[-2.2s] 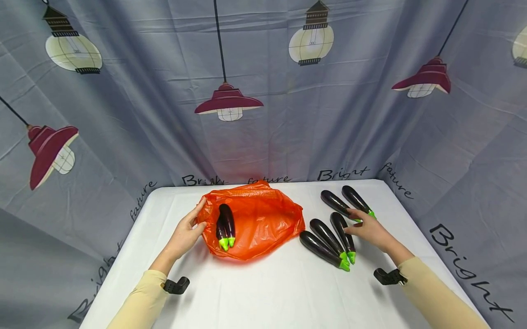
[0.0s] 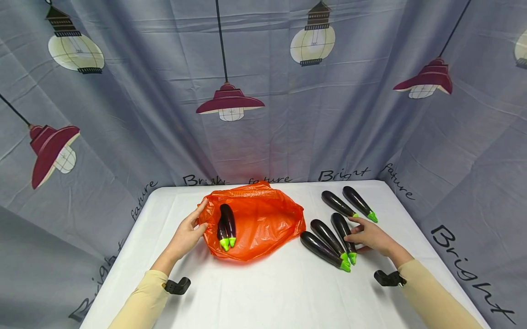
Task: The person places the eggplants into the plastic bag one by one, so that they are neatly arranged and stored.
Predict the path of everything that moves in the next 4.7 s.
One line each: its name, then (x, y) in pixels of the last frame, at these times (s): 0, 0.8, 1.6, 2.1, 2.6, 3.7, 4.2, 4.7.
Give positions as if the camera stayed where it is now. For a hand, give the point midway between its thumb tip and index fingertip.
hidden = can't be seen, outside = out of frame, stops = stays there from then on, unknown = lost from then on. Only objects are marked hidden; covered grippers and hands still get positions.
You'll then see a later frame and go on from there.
dark purple eggplant with green stem: (344, 236) (344, 235) (344, 236) (346, 232) (346, 219) (313, 216) (297, 219) (280, 223)
right hand: (353, 230) (353, 229) (352, 229) (354, 225) (355, 212) (321, 210) (304, 213) (287, 217)

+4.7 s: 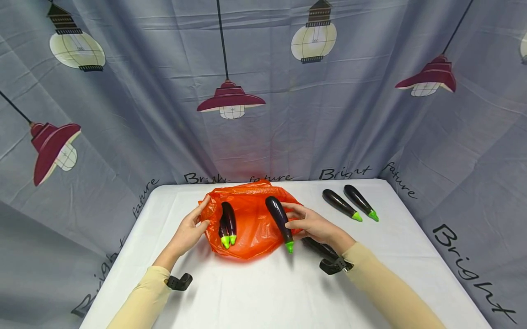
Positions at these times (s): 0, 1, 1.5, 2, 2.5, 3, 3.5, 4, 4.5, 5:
dark purple eggplant with green stem: (281, 221) (250, 219) (244, 217) (241, 216) (240, 216) (239, 216) stops
right hand: (287, 216) (257, 212) (249, 211) (246, 209) (244, 210) (243, 211) (243, 214) (243, 215) (247, 217) (253, 217)

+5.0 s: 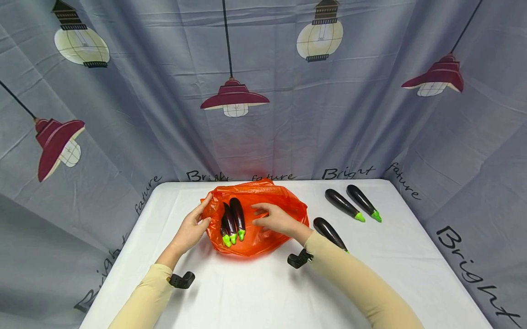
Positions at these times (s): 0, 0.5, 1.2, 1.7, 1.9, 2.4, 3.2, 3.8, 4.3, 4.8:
right hand: (256, 216) (279, 210) (314, 202) (327, 207) (330, 209) (334, 216) (337, 227) (338, 231) stops

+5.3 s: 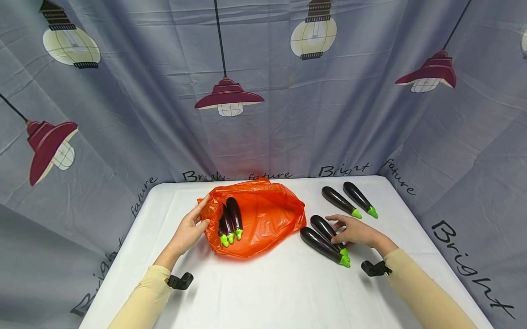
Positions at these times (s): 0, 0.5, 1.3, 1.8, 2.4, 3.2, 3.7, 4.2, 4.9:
dark purple eggplant with green stem: (328, 233) (328, 233) (328, 233) (329, 233) (332, 227) (319, 216) (304, 213) (283, 216) (259, 220)
right hand: (334, 230) (334, 231) (333, 230) (333, 230) (337, 223) (327, 212) (312, 209) (291, 212) (265, 215)

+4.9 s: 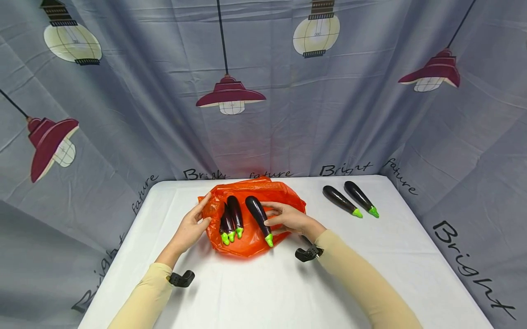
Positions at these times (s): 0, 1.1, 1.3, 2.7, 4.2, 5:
dark purple eggplant with green stem: (260, 218) (247, 212) stops
right hand: (266, 214) (253, 207) (253, 205) (250, 207) (257, 211) (274, 210)

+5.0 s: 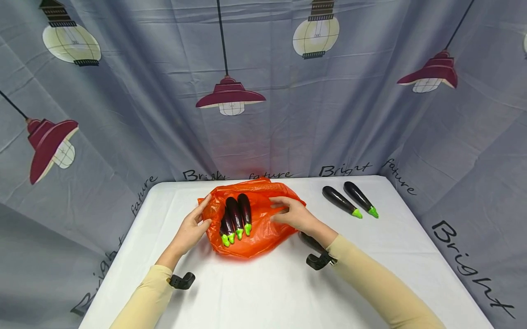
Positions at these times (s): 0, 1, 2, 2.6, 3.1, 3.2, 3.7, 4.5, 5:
right hand: (274, 210) (312, 220) (325, 233) (326, 236) (326, 238) stops

